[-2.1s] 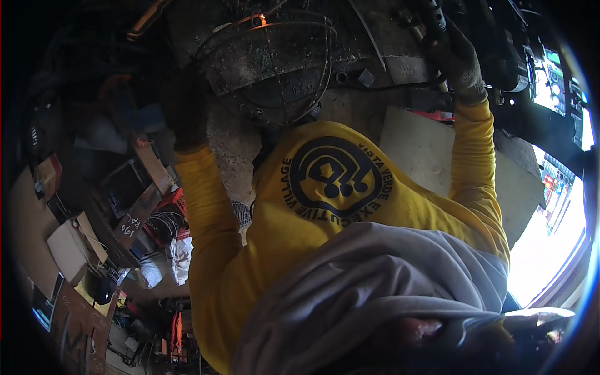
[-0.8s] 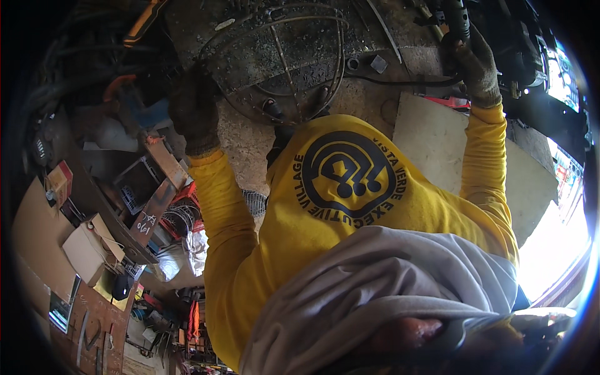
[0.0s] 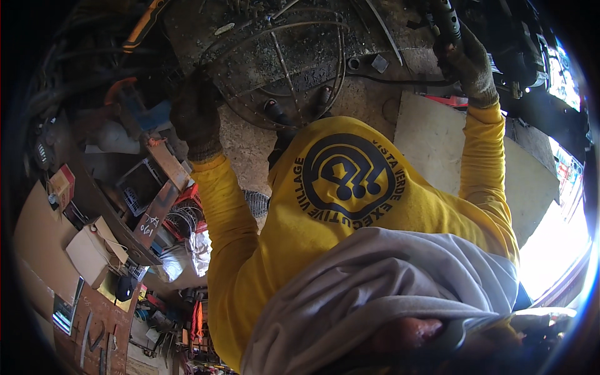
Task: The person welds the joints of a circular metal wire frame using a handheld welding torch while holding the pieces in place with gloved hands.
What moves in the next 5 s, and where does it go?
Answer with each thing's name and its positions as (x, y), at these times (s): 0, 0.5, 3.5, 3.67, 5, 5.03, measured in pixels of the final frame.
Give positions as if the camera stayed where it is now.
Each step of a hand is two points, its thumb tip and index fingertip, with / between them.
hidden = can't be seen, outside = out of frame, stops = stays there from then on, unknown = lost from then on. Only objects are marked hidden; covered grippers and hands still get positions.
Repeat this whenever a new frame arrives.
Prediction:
right hand: (449, 45)/(441, 22) (447, 45)/(440, 19) (448, 44)/(436, 17) stops

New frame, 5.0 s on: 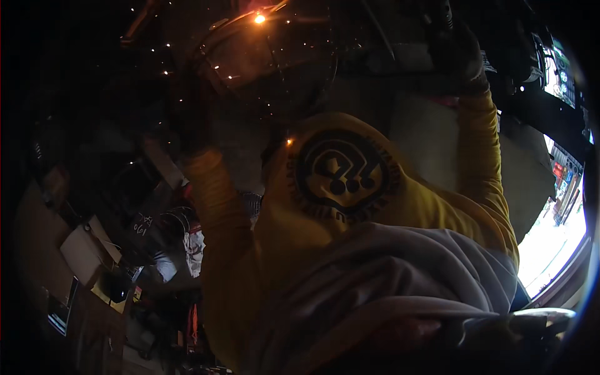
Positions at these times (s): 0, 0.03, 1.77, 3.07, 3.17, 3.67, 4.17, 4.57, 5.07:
circular metal wire frame: (267, 65) (269, 63) (272, 60) (259, 47) (263, 49) (265, 49) (270, 43) (269, 40) (254, 51)
black handheld welding torch: (442, 17) (444, 18) (471, 22) (498, 63) (503, 61) hidden hidden hidden hidden
left hand: (202, 75)/(196, 66) (201, 74)/(196, 65) (207, 72)/(201, 62) (197, 64)/(193, 53) (200, 62)/(195, 53) (203, 59)/(197, 53) (211, 60)/(203, 50) (198, 70)/(186, 59) (214, 103)/(203, 95)
right hand: (436, 35)/(427, 15) (437, 35)/(428, 12) (457, 43)/(461, 29) (504, 72)/(509, 79) (505, 70)/(509, 80) (422, 39)/(434, 28) (346, 32)/(356, 10) (372, 36)/(381, 25) (378, 3)/outside

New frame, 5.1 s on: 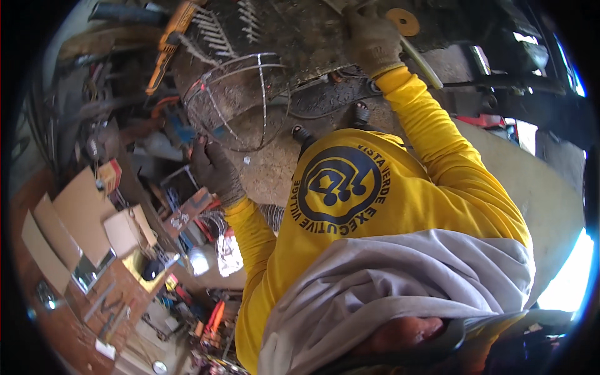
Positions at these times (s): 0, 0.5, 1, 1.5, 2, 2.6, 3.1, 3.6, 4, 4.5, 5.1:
short curved metal rod: hidden hidden (242, 93) (219, 111) (222, 95) (217, 96) (220, 87) stops
left hand: (207, 148)/(200, 142) (230, 156)/(222, 148) (270, 125)/(269, 119) (233, 156)/(223, 140) (230, 145)/(217, 124) (224, 145)/(214, 122) (225, 128)/(217, 106) (229, 126)/(218, 107) (229, 125)/(218, 112) stops
right hand: (342, 28)/(345, 14) (304, 41)/(313, 35) (277, 136)/(278, 120) (285, 71)/(272, 54) (273, 73)/(265, 56) (279, 73)/(272, 54) (280, 80)/(276, 66) (280, 79)/(276, 67) (286, 73)/(286, 60) (292, 61)/(291, 52) (278, 76)/(269, 51)

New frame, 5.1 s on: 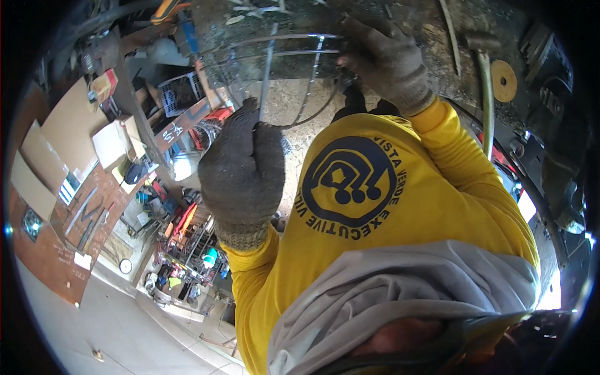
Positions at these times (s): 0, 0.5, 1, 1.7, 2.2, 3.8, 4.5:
circular metal wire frame: (274, 80) (272, 79) (279, 77) (275, 79) (273, 95) (271, 93) (277, 89)
black handheld welding torch: hidden hidden hidden hidden hidden (559, 218) (485, 95)
left hand: (268, 126)/(258, 107) (268, 130)/(258, 108) (266, 128)/(251, 109) (259, 119)/(252, 101) (259, 114)/(250, 103) (257, 107)/(243, 98) (249, 117)/(240, 103)
right hand: (341, 59)/(345, 25) (343, 60)/(343, 30) (346, 54)/(341, 32) (337, 52)/(336, 24) (359, 74)/(383, 32) (550, 229)/(559, 222) (471, 143)/(484, 102)

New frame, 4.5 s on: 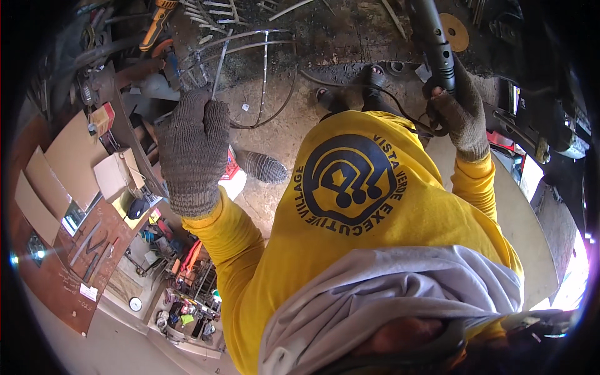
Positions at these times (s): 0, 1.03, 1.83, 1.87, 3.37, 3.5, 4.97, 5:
black handheld welding torch: (434, 42) (412, 43) (423, 42) (422, 42) (423, 43) (422, 43) (425, 49) (425, 49)
right hand: (436, 91)/(438, 52) (414, 82)/(416, 48) (420, 77)/(418, 49) (420, 77)/(416, 49) (421, 77)/(418, 55) (419, 80)/(417, 53) (418, 88)/(421, 58) (418, 88)/(421, 56)

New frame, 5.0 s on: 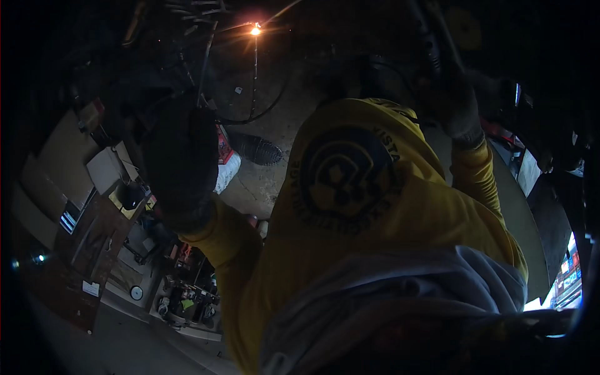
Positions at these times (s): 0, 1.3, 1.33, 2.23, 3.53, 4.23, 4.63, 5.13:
circular metal wire frame: (232, 71) (234, 70) (234, 71) hidden (238, 71) (242, 67) (239, 73) (249, 63)
black handheld welding torch: (428, 41) (436, 43) (435, 43) (422, 45) (422, 45) (422, 47) (455, 49) (559, 118)
short curved metal rod: (205, 66) (208, 63) (207, 64) hidden (211, 64) (215, 61) (213, 64) (221, 52)
left hand: (199, 114)/(189, 94) (202, 113)/(192, 90) (200, 112)/(190, 91) (193, 120)/(189, 107) (210, 108)/(203, 96) (213, 105)/(208, 93) (211, 103)/(205, 90) (207, 94)/(200, 84)
right hand: (419, 83)/(424, 48) (423, 79)/(431, 40) (422, 80)/(429, 41) (413, 85)/(412, 59) (417, 88)/(419, 48) (416, 89)/(412, 54) (437, 84)/(446, 48) (519, 114)/(535, 100)

